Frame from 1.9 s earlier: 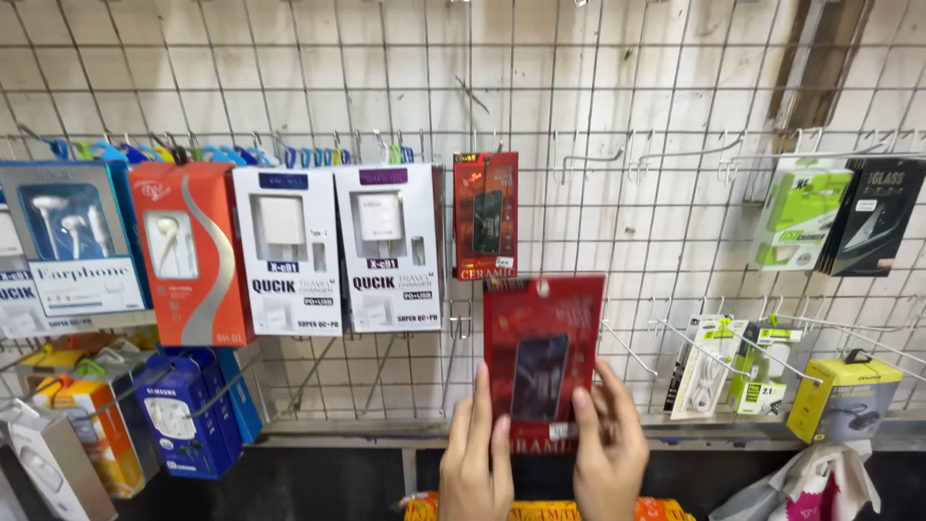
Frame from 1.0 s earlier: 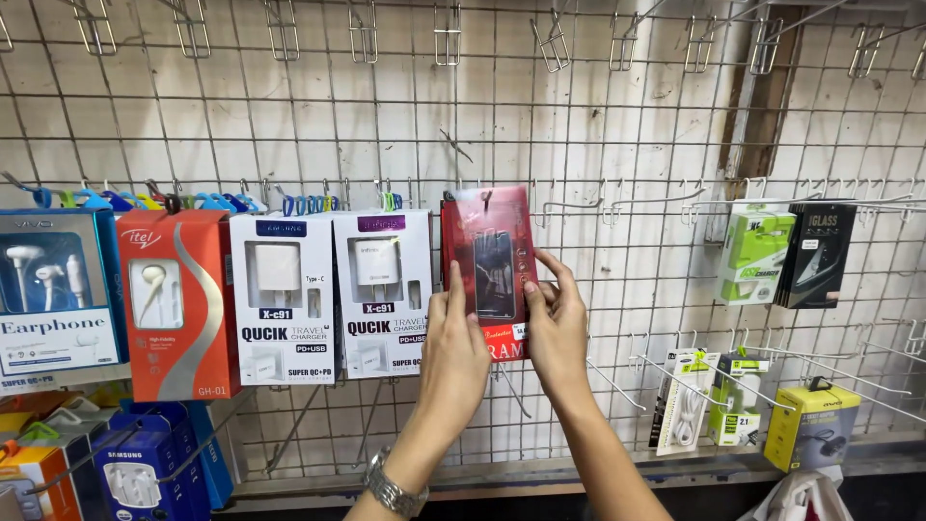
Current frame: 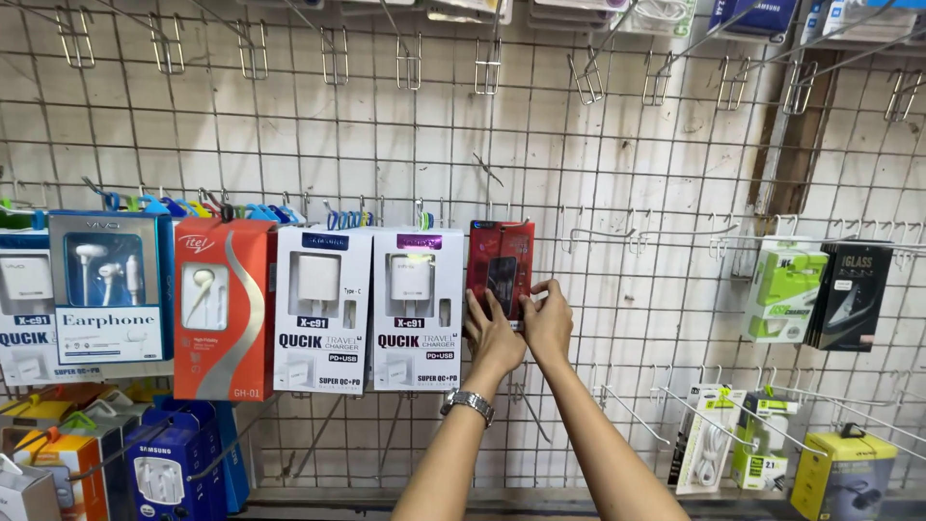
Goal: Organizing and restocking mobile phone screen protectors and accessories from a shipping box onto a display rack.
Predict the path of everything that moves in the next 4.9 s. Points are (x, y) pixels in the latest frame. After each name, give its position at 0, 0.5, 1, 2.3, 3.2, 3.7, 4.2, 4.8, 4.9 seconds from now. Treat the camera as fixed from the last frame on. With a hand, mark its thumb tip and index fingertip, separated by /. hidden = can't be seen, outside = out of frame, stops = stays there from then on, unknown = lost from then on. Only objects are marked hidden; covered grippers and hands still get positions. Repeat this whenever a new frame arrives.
green and white Matte Ceramic pack: hidden hidden outside outside (499, 296) (488, 279) (493, 265) (493, 296) (493, 301)
left hand: (525, 334)/(482, 289) (547, 434)/(575, 374) outside outside (503, 309)/(476, 262) (519, 323)/(503, 269) (527, 331)/(524, 287) outside outside
right hand: (523, 297)/(535, 292) (616, 405)/(620, 394) outside outside (549, 298)/(550, 275) (527, 285)/(533, 272) (529, 299)/(527, 273) outside outside

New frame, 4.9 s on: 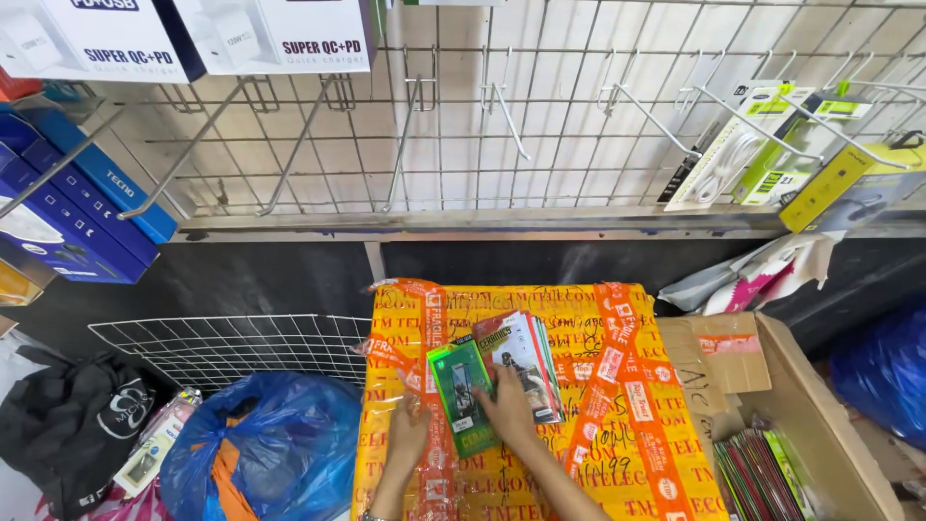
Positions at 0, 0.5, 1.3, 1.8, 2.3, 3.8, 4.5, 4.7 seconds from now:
green and yellow Ceramic screen protector pack: (466, 397) (452, 393) (459, 313) outside outside outside stops
red and white Ceramics Matte packs: (519, 365) (519, 365) hidden hidden hidden hidden (476, 370) (480, 369)
left hand: (427, 408)/(409, 392) (452, 411)/(424, 383) (420, 326)/(416, 303) outside outside (478, 267)/(504, 209) (461, 410)/(428, 383) (460, 394)/(430, 376)
right hand: (475, 389)/(489, 364) (466, 414)/(478, 372) (496, 333)/(493, 314) (580, 51)/outside outside (563, 194)/(570, 155) (503, 390)/(528, 352) (507, 389)/(538, 350)

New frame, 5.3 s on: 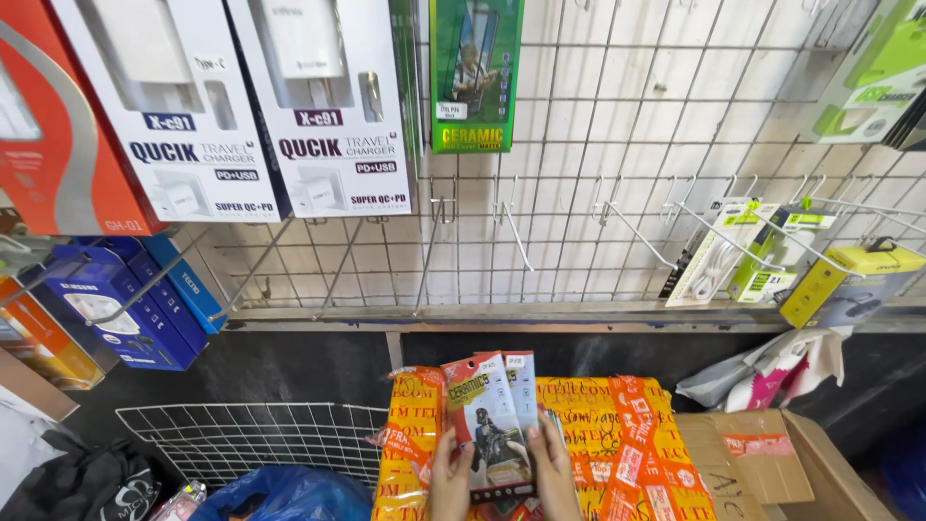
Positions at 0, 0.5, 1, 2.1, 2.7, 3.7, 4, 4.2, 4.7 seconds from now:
red and white Ceramics Matte packs: (489, 424) (513, 351) (517, 63) (476, 35) (475, 64) (475, 64) (475, 64) (475, 64) hidden
red Ceramic screen protector pack: hidden hidden hidden hidden (509, 466) (501, 429) (512, 332) (509, 178) (485, 62)
left hand: (470, 446)/(461, 429) (472, 386)/(455, 341) (460, 124)/outside (485, 127)/(445, 37) (486, 398)/(496, 353) (483, 464)/(466, 431) (473, 383)/(450, 331) (466, 260)/(441, 175) (446, 145)/(410, 16)
right hand: (528, 434)/(530, 410) (539, 374)/(547, 333) (554, 104)/(567, 48) (496, 102)/(510, 63) (567, 355)/(565, 333) (528, 457)/(526, 439) (551, 374)/(559, 332) (557, 240)/(584, 169) (542, 130)/(564, 55)

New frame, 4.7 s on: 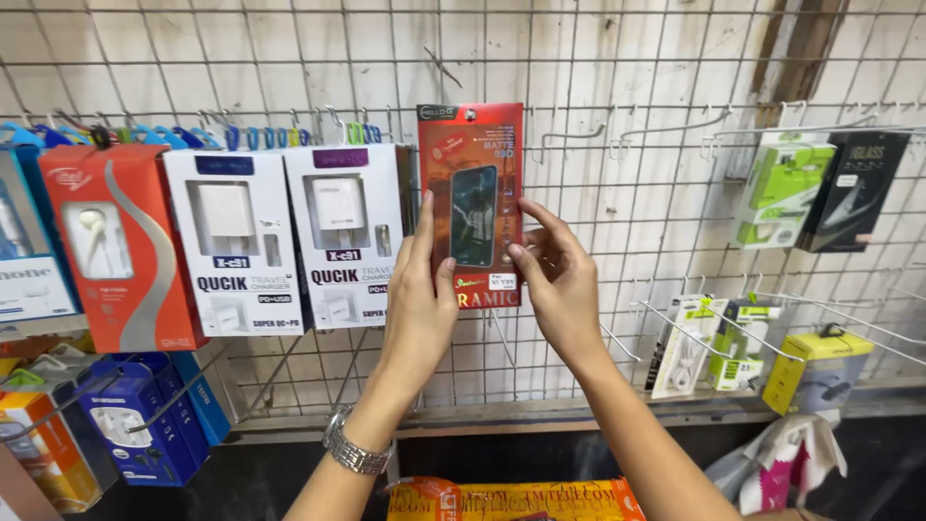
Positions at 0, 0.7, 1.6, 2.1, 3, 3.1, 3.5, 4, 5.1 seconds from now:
red Ceramic screen protector pack: (472, 205) (457, 194) (458, 200) (458, 200) (458, 200) (458, 200) (458, 200) (458, 200) hidden
bunch of green Ceramic screen protector packs: (530, 514) (530, 514) outside outside outside outside outside (515, 491) (471, 210)
left hand: (446, 261)/(422, 188) (465, 248)/(433, 182) outside outside outside outside outside (478, 511)/(471, 482) (464, 234)/(434, 171)
right hand: (512, 249)/(521, 203) (493, 243)/(495, 188) outside outside outside outside outside (524, 496)/(535, 465) (495, 197)/(498, 180)

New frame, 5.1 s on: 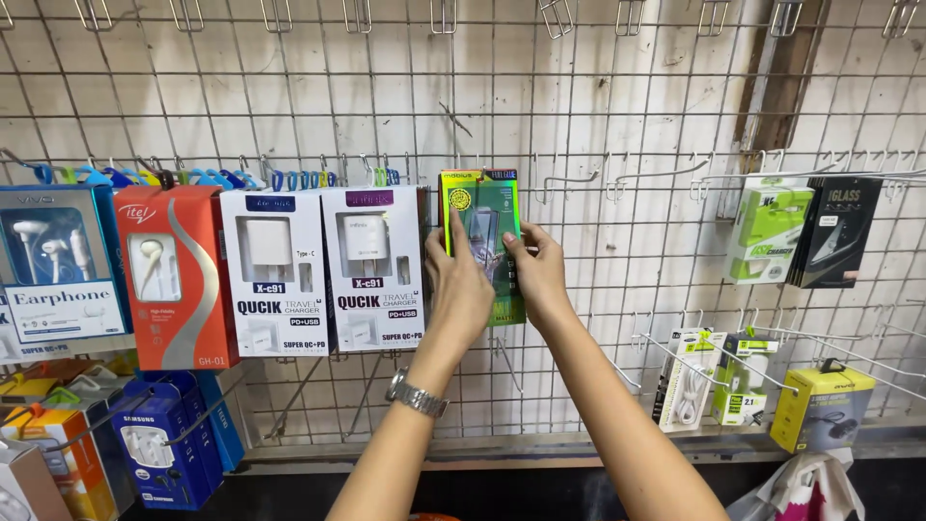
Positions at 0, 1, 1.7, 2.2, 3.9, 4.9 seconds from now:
bunch of green Ceramic screen protector packs: outside outside outside outside outside (497, 243)
left hand: (475, 268)/(448, 210) (516, 376)/(518, 317) outside outside outside (475, 230)/(446, 169)
right hand: (504, 234)/(506, 218) (572, 394)/(568, 376) outside outside outside/(647, 505) (520, 238)/(527, 201)

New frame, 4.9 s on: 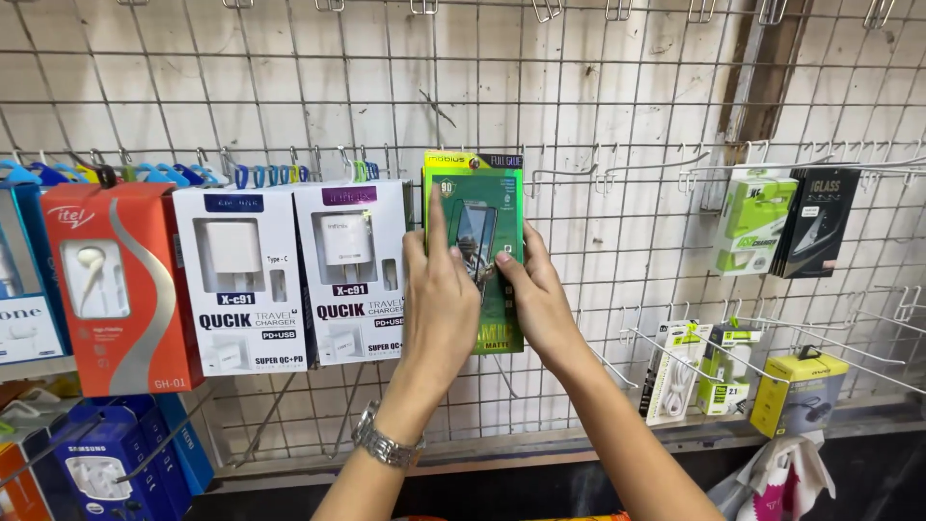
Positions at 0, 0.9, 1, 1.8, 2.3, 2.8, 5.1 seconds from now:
bunch of green Ceramic screen protector packs: (475, 253) (457, 218) (461, 236) stops
red and white Ceramics Matte pack: hidden (527, 511) (527, 511) outside outside outside hidden
left hand: (453, 250)/(419, 185) (483, 264)/(457, 208) (501, 295)/(495, 222) outside outside outside unknown
right hand: (500, 255)/(506, 214) (497, 272)/(511, 231) (525, 300)/(528, 272) outside outside outside unknown

